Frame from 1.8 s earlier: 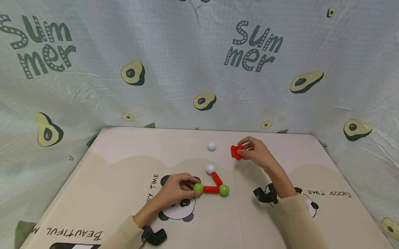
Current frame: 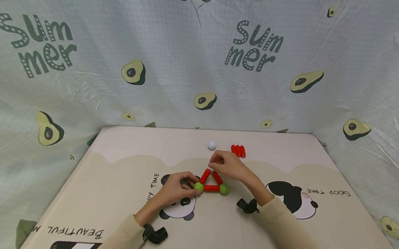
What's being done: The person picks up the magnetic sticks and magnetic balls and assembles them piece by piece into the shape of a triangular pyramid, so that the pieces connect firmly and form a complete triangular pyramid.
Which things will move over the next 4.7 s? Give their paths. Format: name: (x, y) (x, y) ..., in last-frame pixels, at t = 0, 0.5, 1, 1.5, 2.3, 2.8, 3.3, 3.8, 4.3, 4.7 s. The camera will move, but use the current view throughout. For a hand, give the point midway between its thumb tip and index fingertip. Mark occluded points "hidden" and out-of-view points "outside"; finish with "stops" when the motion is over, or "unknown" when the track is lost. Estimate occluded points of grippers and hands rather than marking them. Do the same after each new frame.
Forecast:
right hand: (208, 166) (211, 171) (213, 169) (213, 169) (213, 177) (214, 178) (214, 177) (232, 153) (243, 147) (242, 150)

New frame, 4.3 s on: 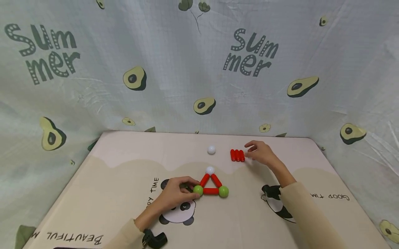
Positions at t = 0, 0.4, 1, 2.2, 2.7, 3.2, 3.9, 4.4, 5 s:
red magnetic stick: (242, 156) (242, 156) (242, 156) (240, 156) (228, 168) (221, 179) (217, 180) stops
right hand: (242, 151) (241, 154) (239, 154) (237, 152) (225, 165) (217, 177) (215, 181) stops

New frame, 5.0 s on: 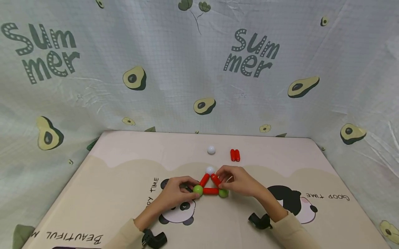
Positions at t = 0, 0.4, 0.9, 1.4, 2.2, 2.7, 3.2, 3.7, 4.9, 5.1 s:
red magnetic stick: (238, 155) (238, 155) (238, 155) (238, 155) (238, 154) (239, 155) (238, 153) (226, 156) (212, 168) (211, 169)
right hand: (215, 182) (215, 182) (219, 175) (235, 152) (234, 151) (235, 152) (235, 151) (223, 156) (208, 169) (207, 169)

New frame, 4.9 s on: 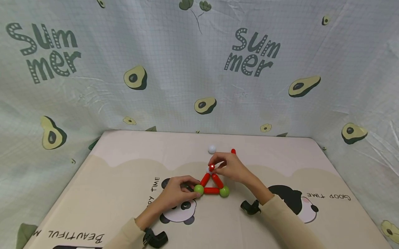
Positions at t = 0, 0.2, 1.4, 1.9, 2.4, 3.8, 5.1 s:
red magnetic stick: (233, 151) (233, 151) (233, 151) (233, 151) (234, 155) (238, 157) (228, 171)
right hand: (208, 169) (207, 169) (223, 153) (232, 146) (228, 151) (233, 154) (225, 167)

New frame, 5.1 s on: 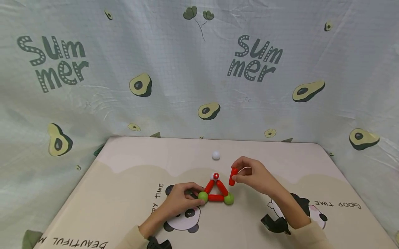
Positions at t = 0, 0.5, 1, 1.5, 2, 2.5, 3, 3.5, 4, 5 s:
red magnetic stick: (233, 177) (221, 182) (211, 188) stops
right hand: (230, 173) (218, 179) (210, 186) (208, 187) (207, 187) (208, 186) (213, 182) (222, 182) (223, 174) (212, 154)

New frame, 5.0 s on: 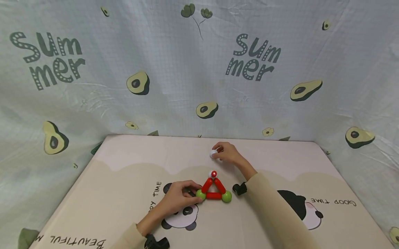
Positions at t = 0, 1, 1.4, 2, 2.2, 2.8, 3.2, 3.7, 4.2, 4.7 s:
white magnetic ball: (213, 154) (218, 154) (220, 161) (221, 169) (221, 170) (217, 174) (217, 174) (214, 174) stops
right hand: (210, 153) (213, 153) (216, 160) (218, 168) (217, 170) (214, 174) (212, 173) (210, 174) (208, 177) (209, 178)

